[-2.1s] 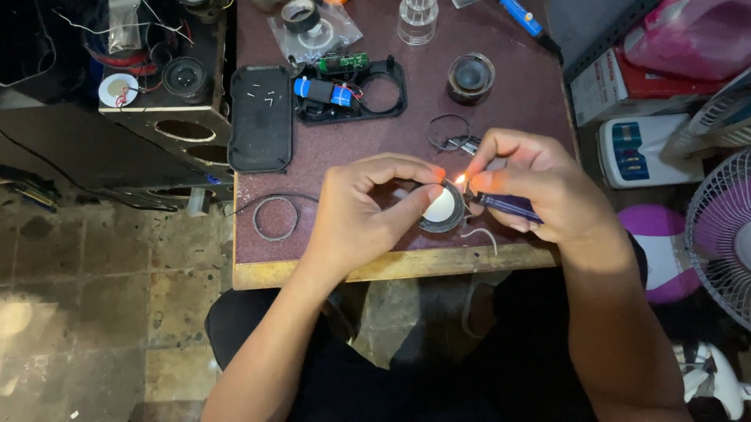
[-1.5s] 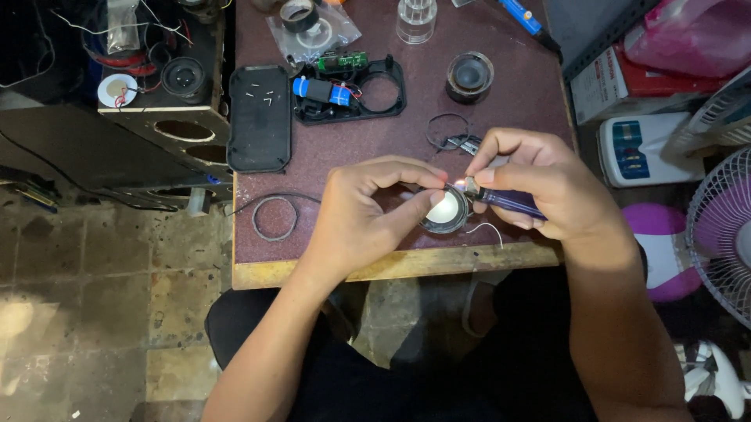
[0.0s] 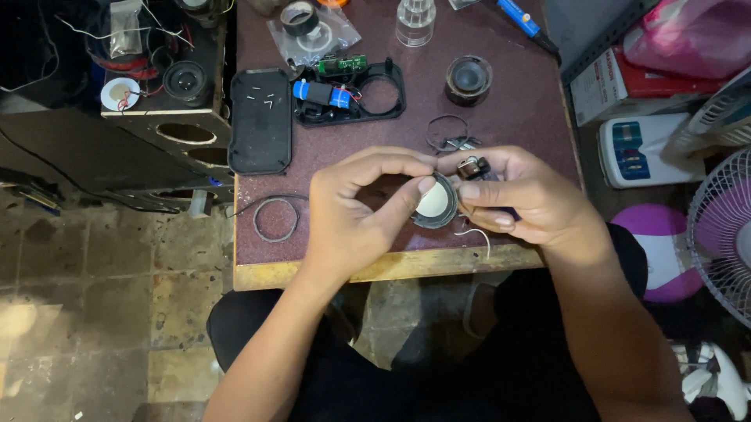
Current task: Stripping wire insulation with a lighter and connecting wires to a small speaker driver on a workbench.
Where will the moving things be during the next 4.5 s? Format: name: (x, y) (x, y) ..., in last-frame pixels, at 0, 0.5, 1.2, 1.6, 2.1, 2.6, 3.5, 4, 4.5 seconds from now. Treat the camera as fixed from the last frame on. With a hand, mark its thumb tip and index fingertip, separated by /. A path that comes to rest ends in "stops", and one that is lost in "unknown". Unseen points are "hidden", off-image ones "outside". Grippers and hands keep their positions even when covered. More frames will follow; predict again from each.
small speaker driver with white cone and wires: (433, 202) (441, 198) (443, 198) (442, 201) (443, 206) (445, 204) (448, 203) stops
left hand: (430, 178)/(430, 175) (435, 185)/(439, 168) (438, 187)/(443, 179) (439, 192)/(443, 185) (435, 200)/(443, 195) (447, 205)/(439, 186) (429, 195)/(431, 169) (439, 185)/(442, 170) (444, 188)/(442, 178)
right hand: (464, 194)/(438, 172) (469, 195)/(438, 172) (468, 193)/(438, 171) (467, 195)/(438, 172) (467, 199)/(436, 179) (471, 195)/(438, 178) (478, 190)/(443, 181) stops

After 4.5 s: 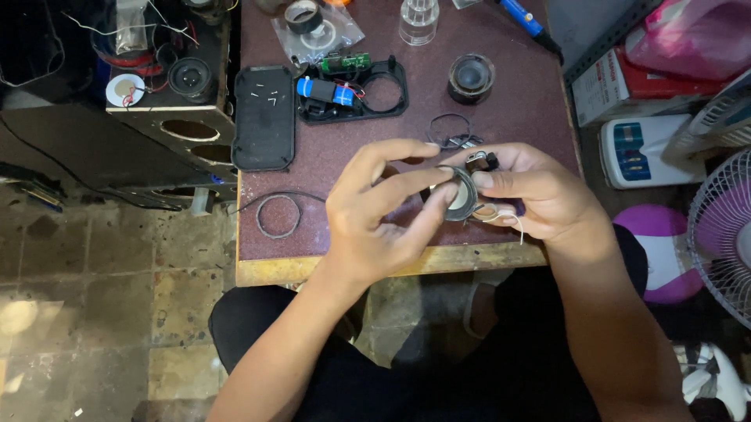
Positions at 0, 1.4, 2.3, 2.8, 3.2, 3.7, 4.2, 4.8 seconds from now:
small speaker driver with white cone and wires: (452, 193) (455, 197) (453, 207) (454, 205) (457, 200) (455, 205) stops
left hand: (447, 183)/(445, 173) (442, 192)/(451, 185) (448, 200)/(451, 202) (443, 187)/(460, 170) (447, 196)/(454, 188) (460, 196)/(458, 188) (454, 200)/(457, 195) (441, 192)/(455, 203)
right hand: (480, 181)/(439, 171) (478, 182)/(440, 168) (472, 190)/(444, 189) (475, 187)/(443, 178) (477, 184)/(442, 174) (474, 190)/(436, 175) (472, 191)/(440, 183) (473, 192)/(435, 183)

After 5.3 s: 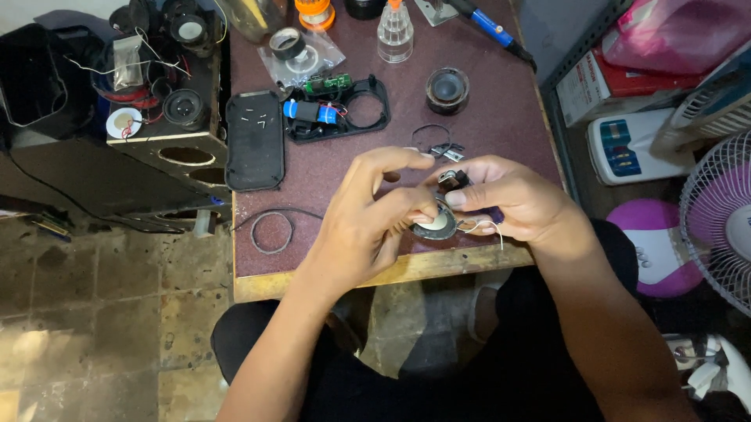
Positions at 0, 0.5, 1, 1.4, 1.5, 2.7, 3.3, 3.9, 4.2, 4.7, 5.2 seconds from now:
small speaker driver with white cone and wires: (433, 218) (437, 214) (435, 208) (443, 200) (443, 196) (438, 200) (437, 206) stops
left hand: (391, 201)/(428, 210) (426, 212)/(434, 195) (414, 190)/(427, 173) (414, 180)/(422, 174) (408, 176)/(416, 167) (424, 191)/(431, 181) (430, 192)/(429, 190) (427, 191)/(431, 188) (428, 195)/(429, 195) (429, 198)/(431, 198) (437, 198)/(431, 199)
right hand: (450, 201)/(419, 195) (455, 194)/(424, 190) (455, 189)/(428, 191) (459, 175)/(443, 191) (460, 171)/(442, 189) (455, 177)/(425, 172) (453, 183)/(425, 183) (452, 182)/(422, 187) (453, 182)/(425, 179) (445, 185)/(418, 188) (450, 183)/(423, 187)

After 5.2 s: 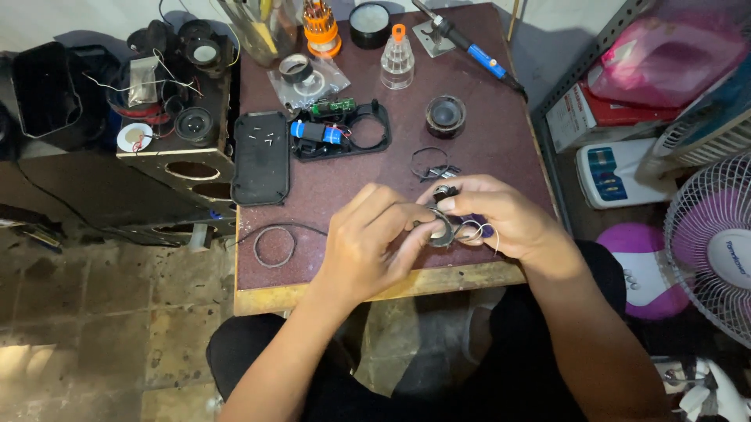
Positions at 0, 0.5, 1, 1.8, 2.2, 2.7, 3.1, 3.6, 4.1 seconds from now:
small speaker driver with white cone and wires: (437, 227) (438, 231) (440, 228) (442, 224) (441, 224) (441, 232) (439, 233) (437, 235) (417, 222)
left hand: (435, 220)/(430, 221) (434, 225)/(431, 224) (419, 216)/(436, 216) (417, 217)/(436, 217) (435, 219)/(438, 213) (439, 222)/(439, 221) (437, 221)/(438, 221) (434, 222)/(436, 220) (419, 204)/(420, 205)
right hand: (446, 206)/(421, 209) (450, 208)/(428, 218) (450, 207)/(427, 210) (453, 202)/(426, 205) (448, 203)/(421, 202) (451, 208)/(431, 220) (451, 209)/(426, 216) (449, 212)/(425, 220) (445, 190)/(425, 177)

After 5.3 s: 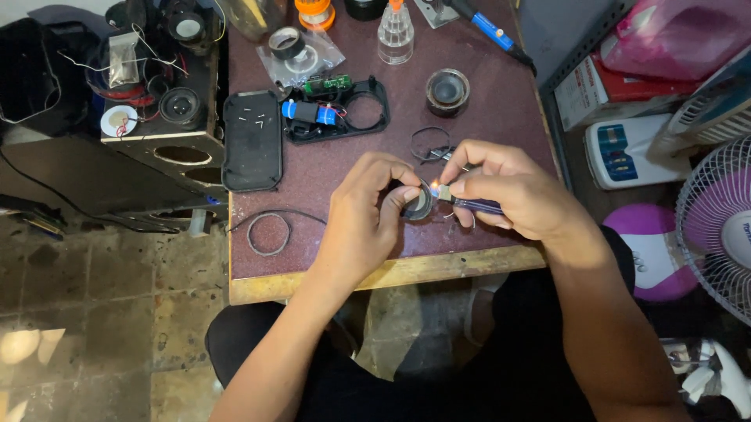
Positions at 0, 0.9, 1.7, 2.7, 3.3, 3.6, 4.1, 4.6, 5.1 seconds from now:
small speaker driver with white cone and wires: (414, 202) (417, 202) (417, 199) (426, 199) (433, 208) (433, 202) (436, 201) (439, 206) (442, 217)
purple lighter: (471, 202) (473, 203) (480, 172) (471, 192) (464, 191) (466, 190) (466, 190) (465, 192) (465, 198)
left hand: (415, 185)/(414, 184) (418, 187)/(418, 185) (415, 185)/(416, 185) (418, 183)/(416, 185) (425, 191)/(430, 196) (432, 194)/(432, 181) (429, 194)/(439, 189) (431, 196)/(436, 191) (438, 209)/(440, 203)
right hand: (453, 192)/(442, 180) (456, 195)/(445, 184) (466, 154)/(449, 134) (443, 183)/(419, 178) (453, 190)/(425, 186) (458, 185)/(430, 185) (462, 187)/(433, 187) (457, 190)/(429, 193) (464, 198)/(436, 204)

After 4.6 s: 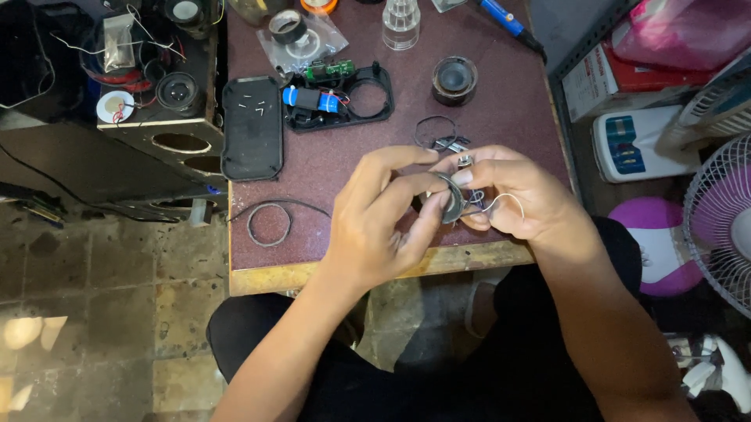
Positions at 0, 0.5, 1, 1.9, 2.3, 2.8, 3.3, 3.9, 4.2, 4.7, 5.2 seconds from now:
small speaker driver with white cone and wires: (445, 198) (449, 209) (451, 216) (455, 205) (452, 203) (454, 207) (453, 211) (441, 204) (435, 191) (424, 183) (409, 170)
left hand: (438, 188)/(443, 182) (445, 201)/(447, 195) (447, 208)/(447, 202) (441, 211)/(456, 193) (451, 196)/(448, 193) (447, 202)/(454, 194) (448, 204)/(452, 197) (454, 223)/(450, 187) (456, 223)/(443, 156) (435, 198)/(427, 136) (432, 194)/(388, 110)
right hand: (464, 181)/(434, 184) (471, 189)/(442, 196) (462, 188)/(432, 191) (465, 180)/(433, 180) (461, 179)/(440, 187) (462, 181)/(438, 187) (464, 184)/(435, 190) (465, 189)/(436, 176) (463, 189)/(429, 159) (466, 158)/(429, 132) (469, 160)/(454, 119)

